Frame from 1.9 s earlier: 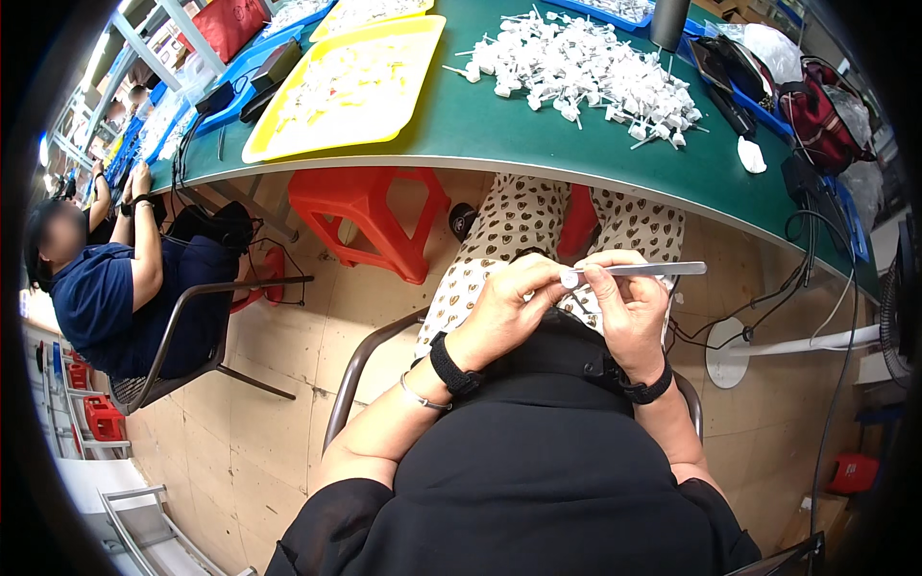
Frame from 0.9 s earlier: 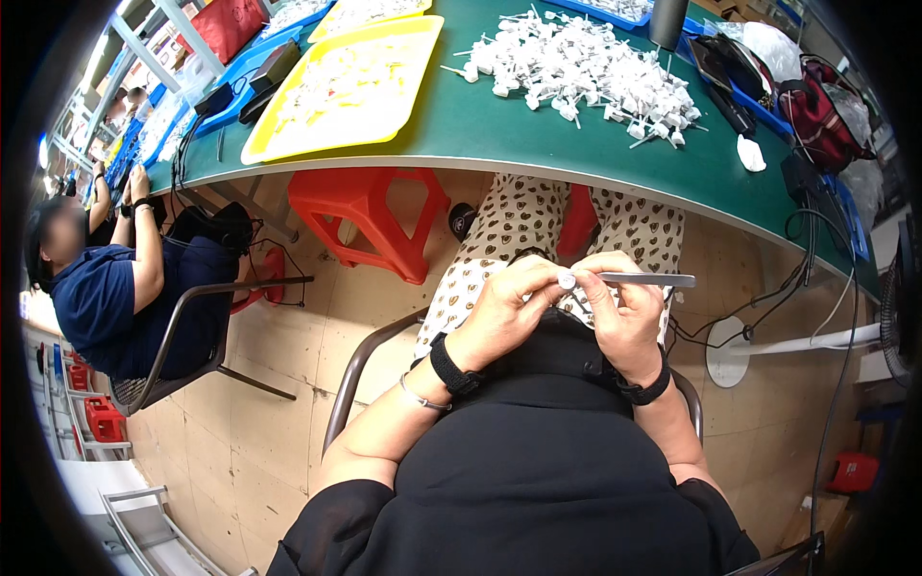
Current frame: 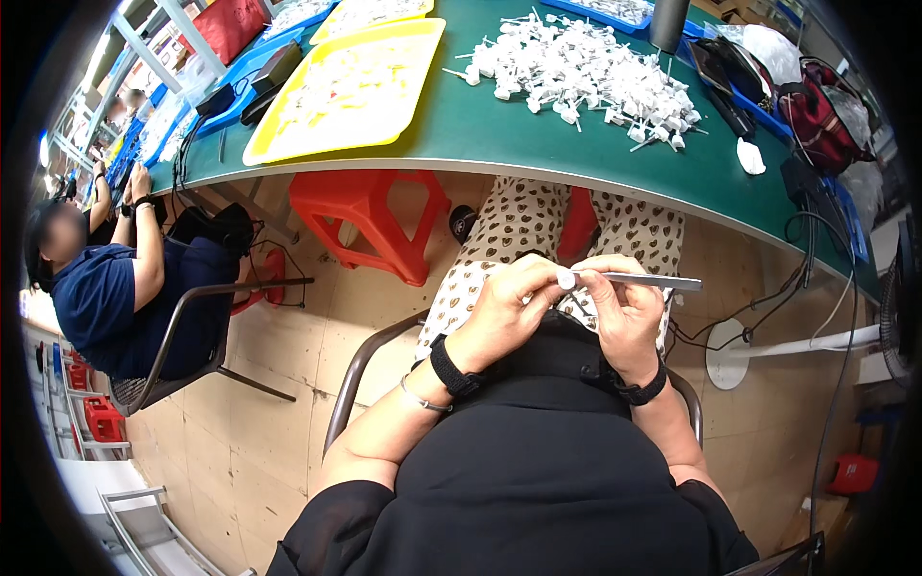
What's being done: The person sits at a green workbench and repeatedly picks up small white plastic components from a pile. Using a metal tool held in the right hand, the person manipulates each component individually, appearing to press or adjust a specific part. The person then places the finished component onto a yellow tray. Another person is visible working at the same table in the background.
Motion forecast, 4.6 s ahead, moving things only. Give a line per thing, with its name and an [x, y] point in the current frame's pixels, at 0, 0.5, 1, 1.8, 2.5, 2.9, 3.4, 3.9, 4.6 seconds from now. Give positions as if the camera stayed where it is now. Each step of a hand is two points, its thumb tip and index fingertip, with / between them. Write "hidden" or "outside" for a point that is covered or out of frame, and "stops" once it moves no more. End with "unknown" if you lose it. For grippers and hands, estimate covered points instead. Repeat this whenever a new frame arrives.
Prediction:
metal tweezers: [638, 279] [638, 278] [637, 279] [646, 272] [639, 278] [653, 281] [644, 265] [654, 260] [646, 264]
right hand: [583, 273]/[582, 269] [583, 272]/[582, 267] [583, 271]/[581, 268] [596, 266]/[591, 266] [585, 278]/[585, 277] [599, 277]/[600, 265] [599, 265]/[598, 254] [619, 257]/[611, 248] [602, 264]/[601, 249]

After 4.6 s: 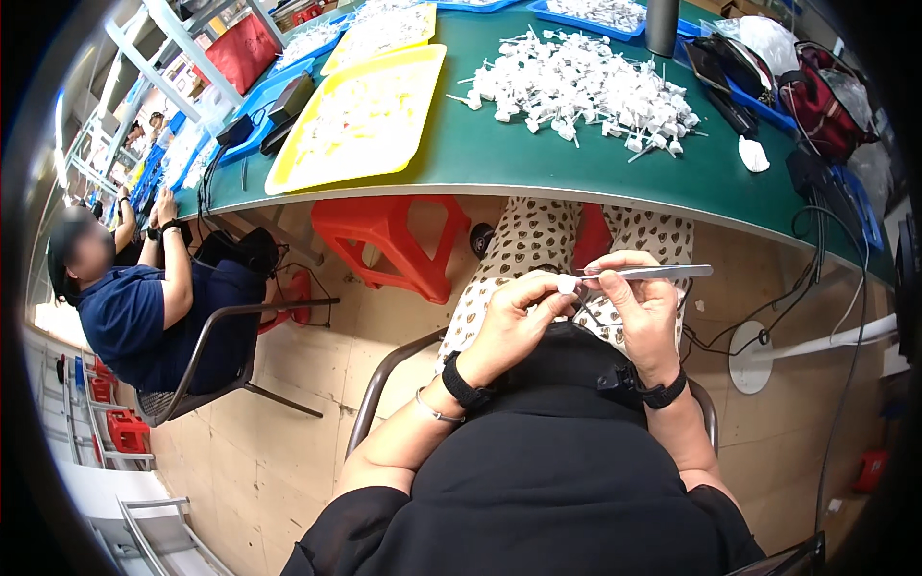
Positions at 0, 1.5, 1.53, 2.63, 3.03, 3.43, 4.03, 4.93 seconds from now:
small white plastic component: hidden [552, 105] [541, 102] [564, 289] stops
left hand: [566, 296]/[575, 286] [540, 116]/[529, 120] [540, 107]/[531, 116] [572, 296]/[564, 292] stops
right hand: [603, 275]/[602, 261] [603, 271]/[601, 264] [606, 271]/[604, 264] [594, 283]/[590, 271] [586, 285]/[582, 281] stops

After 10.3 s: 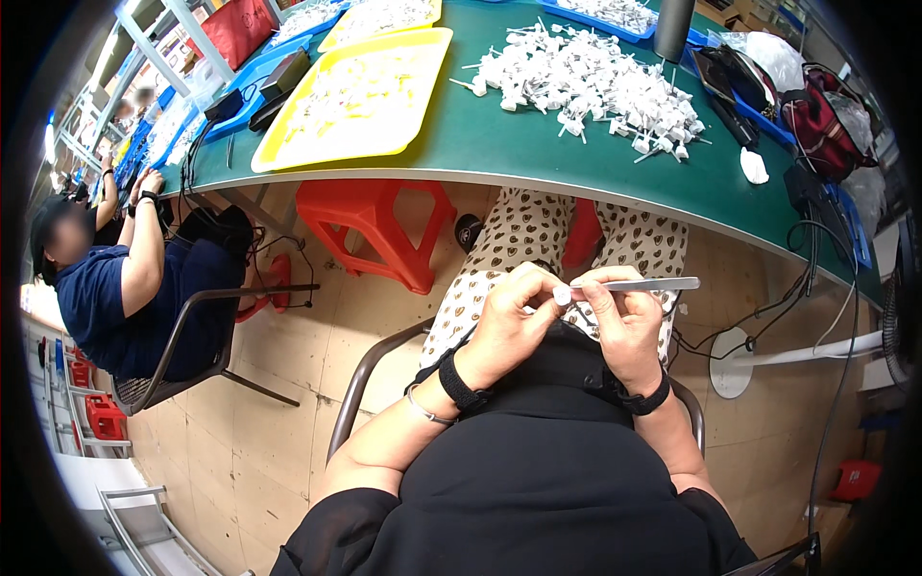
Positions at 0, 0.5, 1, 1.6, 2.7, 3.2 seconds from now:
metal tweezers: [637, 285] [637, 286] [638, 281] [649, 272] [650, 262] [663, 259]
small white plastic component: [562, 294] [562, 294] [561, 292] [391, 105] hidden hidden
small white plastic component: hidden hidden hidden hidden [511, 71] [561, 211]
left hand: [565, 298]/[562, 295] [565, 298]/[564, 293] [565, 297]/[562, 295] [417, 110]/[406, 101] [519, 76]/[514, 76] [571, 231]/[568, 211]
right hand: [587, 282]/[582, 285] [584, 284]/[582, 284] [586, 283]/[583, 286] [612, 268]/[607, 262] [620, 260]/[612, 256] [639, 255]/[627, 251]

